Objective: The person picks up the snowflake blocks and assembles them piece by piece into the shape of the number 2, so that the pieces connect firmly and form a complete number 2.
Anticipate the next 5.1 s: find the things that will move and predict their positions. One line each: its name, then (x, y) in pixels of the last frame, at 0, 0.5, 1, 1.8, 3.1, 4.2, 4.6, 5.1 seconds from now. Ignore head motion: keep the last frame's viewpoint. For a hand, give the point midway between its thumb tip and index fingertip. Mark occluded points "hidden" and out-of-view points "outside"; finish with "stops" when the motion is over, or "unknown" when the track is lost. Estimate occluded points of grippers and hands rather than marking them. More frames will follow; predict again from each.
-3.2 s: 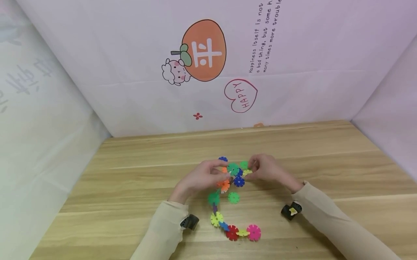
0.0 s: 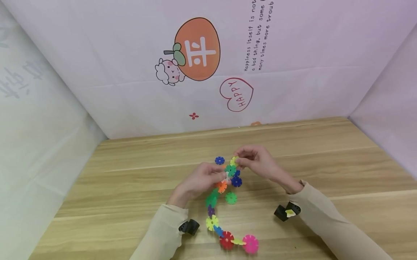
multicolored curved snowflake block chain: (212, 201) (212, 195) (212, 196) (215, 197) (212, 204) (218, 211) stops
yellow snowflake block: (233, 161) (233, 156) (233, 157) (233, 157) (230, 161) (226, 163) stops
light green snowflake block: (242, 166) (242, 166) (242, 166) (242, 166) (242, 166) (243, 165) (240, 161) (233, 153)
right hand: (239, 160) (239, 155) (238, 156) (238, 156) (239, 155) (246, 167) (243, 158) (237, 150)

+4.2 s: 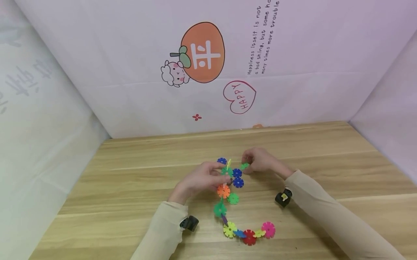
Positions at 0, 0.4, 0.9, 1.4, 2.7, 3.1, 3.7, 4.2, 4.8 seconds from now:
multicolored curved snowflake block chain: (220, 210) (219, 210) (218, 209) (218, 212) (213, 211) (213, 211) (220, 192) (214, 181) (206, 166)
yellow snowflake block: (229, 164) (227, 164) (229, 164) (230, 166) (232, 168) (235, 170) (242, 160) (246, 154) (248, 159)
light green snowflake block: (245, 166) (242, 162) (236, 154) (235, 158) (234, 160) (242, 163) (250, 154) (256, 150) (258, 157)
left hand: (232, 172) (232, 170) (234, 168) (235, 170) (237, 174) (239, 177) (226, 200) (222, 190) (210, 172)
right hand: (248, 168) (245, 159) (240, 151) (238, 154) (235, 160) (238, 172) (245, 163) (249, 156) (250, 156)

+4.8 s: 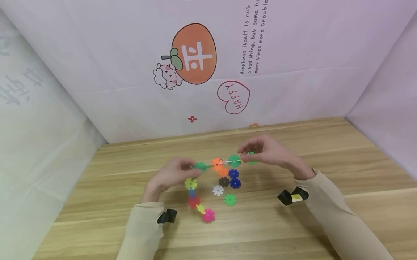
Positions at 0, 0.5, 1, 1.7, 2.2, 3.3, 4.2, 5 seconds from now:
multicolored curved snowflake block chain: (201, 168) (204, 163) (213, 165) (220, 165) (242, 132) (242, 132) (246, 130) (234, 124)
yellow snowflake block: (242, 160) (243, 177) (242, 200) (242, 200) (243, 177) (232, 176) (231, 174) (220, 164)
light green snowflake block: (252, 157) (256, 182) (247, 205) (247, 205) (243, 185) (231, 185) (229, 183) (219, 175)
left hand: (205, 173) (205, 164) (213, 164) (218, 163) (233, 168) (242, 173) (241, 170) (228, 157)
right hand: (244, 156) (244, 174) (230, 185) (226, 174) (243, 142) (243, 141) (244, 138) (247, 134)

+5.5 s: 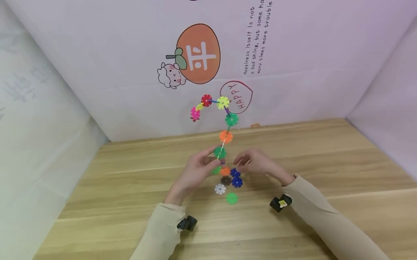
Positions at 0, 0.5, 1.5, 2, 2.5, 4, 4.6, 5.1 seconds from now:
dark blue snowflake block: (235, 173) (234, 173) (232, 163) (225, 165) (223, 168) hidden hidden (224, 163)
right hand: (241, 168) (239, 172) (237, 162) (230, 164) (227, 168) (229, 164) stops

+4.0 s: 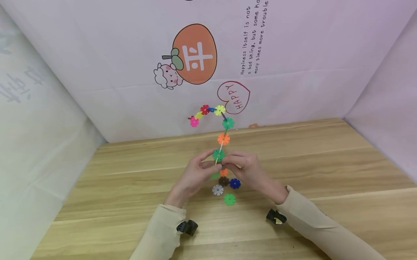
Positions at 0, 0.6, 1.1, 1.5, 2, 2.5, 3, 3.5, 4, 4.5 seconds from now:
light green snowflake block: (215, 175) (216, 174) (215, 171) (210, 165) (210, 165) (210, 165) (210, 166) (211, 167) (212, 168) (215, 174)
dark blue snowflake block: (235, 183) (235, 183) (235, 183) (235, 183) (235, 183) (235, 183) (234, 173) (231, 158) (229, 160) (230, 162)
right hand: (225, 165) (225, 164) (226, 162) (235, 167) (236, 183) (238, 184) (238, 172) (235, 157) stops

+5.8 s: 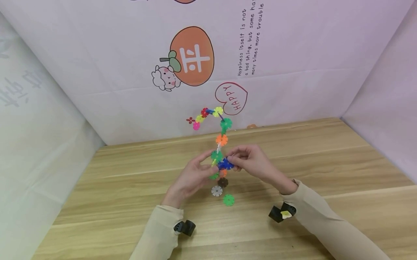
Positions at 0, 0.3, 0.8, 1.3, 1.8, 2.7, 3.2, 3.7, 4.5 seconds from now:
multicolored curved snowflake block chain: (226, 124) (226, 123) (227, 120) (226, 122) (228, 124) (237, 126) (233, 124) (228, 121) (218, 114)
yellow snowflake block: (214, 164) (214, 164) (215, 163) (214, 163) (214, 163) (211, 162) (212, 161) (211, 160) (206, 157)
light green snowflake block: (214, 176) (214, 176) (215, 174) (214, 174) (213, 170) (207, 166) (208, 166) (207, 166) (202, 162)
dark blue snowflake block: (228, 163) (228, 163) (228, 162) (229, 162) (226, 163) (223, 162) (223, 161) (224, 161) (219, 156)

